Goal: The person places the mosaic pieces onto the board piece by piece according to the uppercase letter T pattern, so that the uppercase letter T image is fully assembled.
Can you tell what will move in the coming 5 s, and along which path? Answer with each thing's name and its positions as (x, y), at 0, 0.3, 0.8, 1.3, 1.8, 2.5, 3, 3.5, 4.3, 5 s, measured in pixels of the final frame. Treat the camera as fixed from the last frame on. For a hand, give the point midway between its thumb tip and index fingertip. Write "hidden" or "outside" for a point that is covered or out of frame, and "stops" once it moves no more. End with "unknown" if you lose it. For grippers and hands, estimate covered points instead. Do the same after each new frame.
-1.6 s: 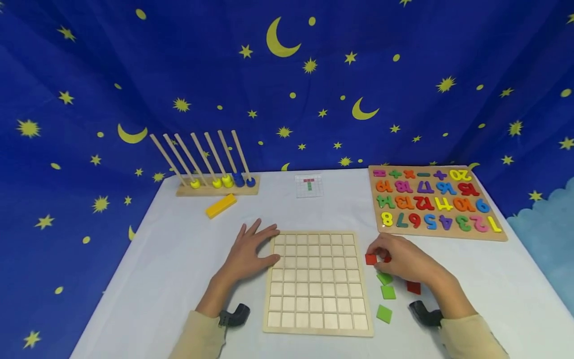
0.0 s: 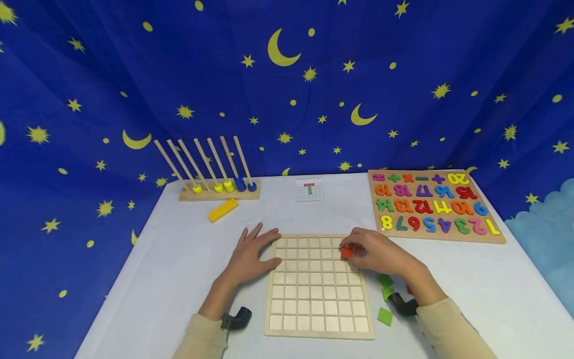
red square tile: (346, 253) (339, 253) (327, 249) (314, 249) (305, 252) stops
right hand: (344, 257) (336, 256) (323, 252) (309, 251) (301, 253) (302, 253) (329, 254) (360, 254) (390, 264) (387, 262)

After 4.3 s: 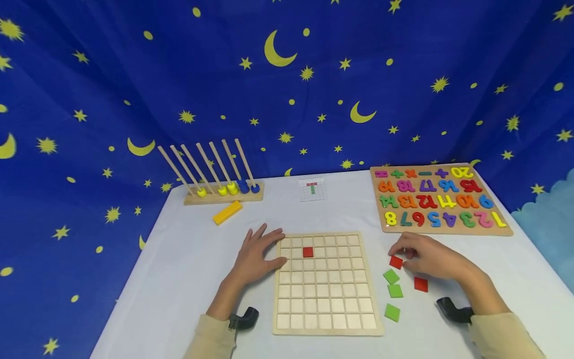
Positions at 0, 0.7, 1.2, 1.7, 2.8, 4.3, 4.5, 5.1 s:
red square tile: (396, 262) (396, 256) (387, 251) (367, 247) (326, 249) (320, 252) stops
right hand: (395, 261) (391, 259) (383, 255) (361, 250) (321, 251) (318, 251) (325, 251) (364, 254)

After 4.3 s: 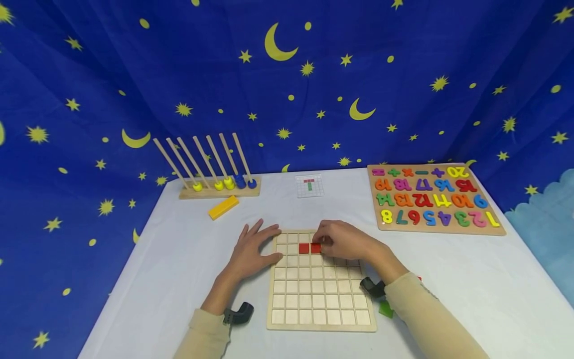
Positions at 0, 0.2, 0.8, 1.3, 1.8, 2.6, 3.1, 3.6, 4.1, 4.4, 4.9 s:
red square tile: (420, 279) (420, 279) (420, 279) (420, 279) (420, 279) (414, 267) (406, 262) (393, 256) (380, 252) (371, 250) (357, 248)
right hand: (315, 248) (321, 248) (360, 252) (387, 262) (408, 285) (405, 272) (397, 265) (386, 258) (373, 255) (365, 253) (351, 251)

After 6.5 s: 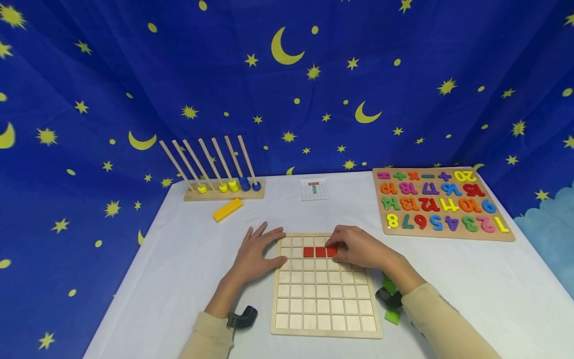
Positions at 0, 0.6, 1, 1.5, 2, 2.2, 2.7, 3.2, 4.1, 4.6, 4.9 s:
green square tile: (388, 283) (388, 283) (388, 283) (388, 283) (385, 267) (385, 264) (382, 262) (368, 258) (328, 257) (321, 263) (321, 262)
right hand: (326, 254) (342, 251) (364, 257) (384, 274) (382, 268) (381, 266) (377, 266) (362, 262) (323, 259) (316, 266) (317, 266)

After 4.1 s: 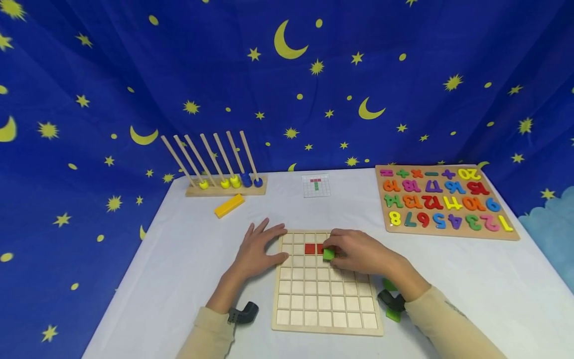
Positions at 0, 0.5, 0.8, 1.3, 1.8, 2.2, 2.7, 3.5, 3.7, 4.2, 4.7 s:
green square tile: (388, 284) (388, 284) (388, 284) (388, 284) (388, 284) (388, 284) (390, 283) (383, 276) (377, 272) (362, 268) (345, 269)
right hand: (324, 257) (317, 264) (318, 264) (332, 264) (362, 270) (379, 283) (384, 286) (378, 280) (372, 276) (356, 272) (340, 273)

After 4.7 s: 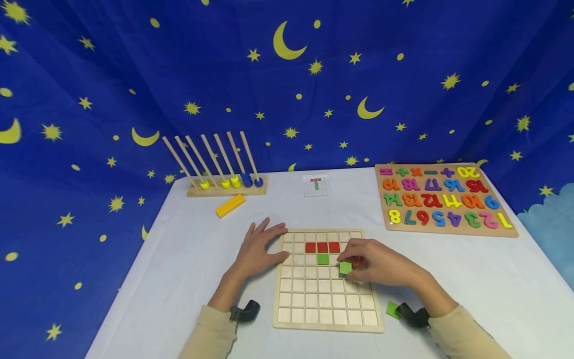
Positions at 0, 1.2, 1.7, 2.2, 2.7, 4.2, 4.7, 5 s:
green square tile: (345, 267) (323, 271) stops
green square tile: (392, 310) (392, 310) (392, 310) (392, 310) (392, 310) (394, 283) stops
right hand: (340, 271) (318, 273) (329, 270) (353, 276) (378, 289) (387, 288) stops

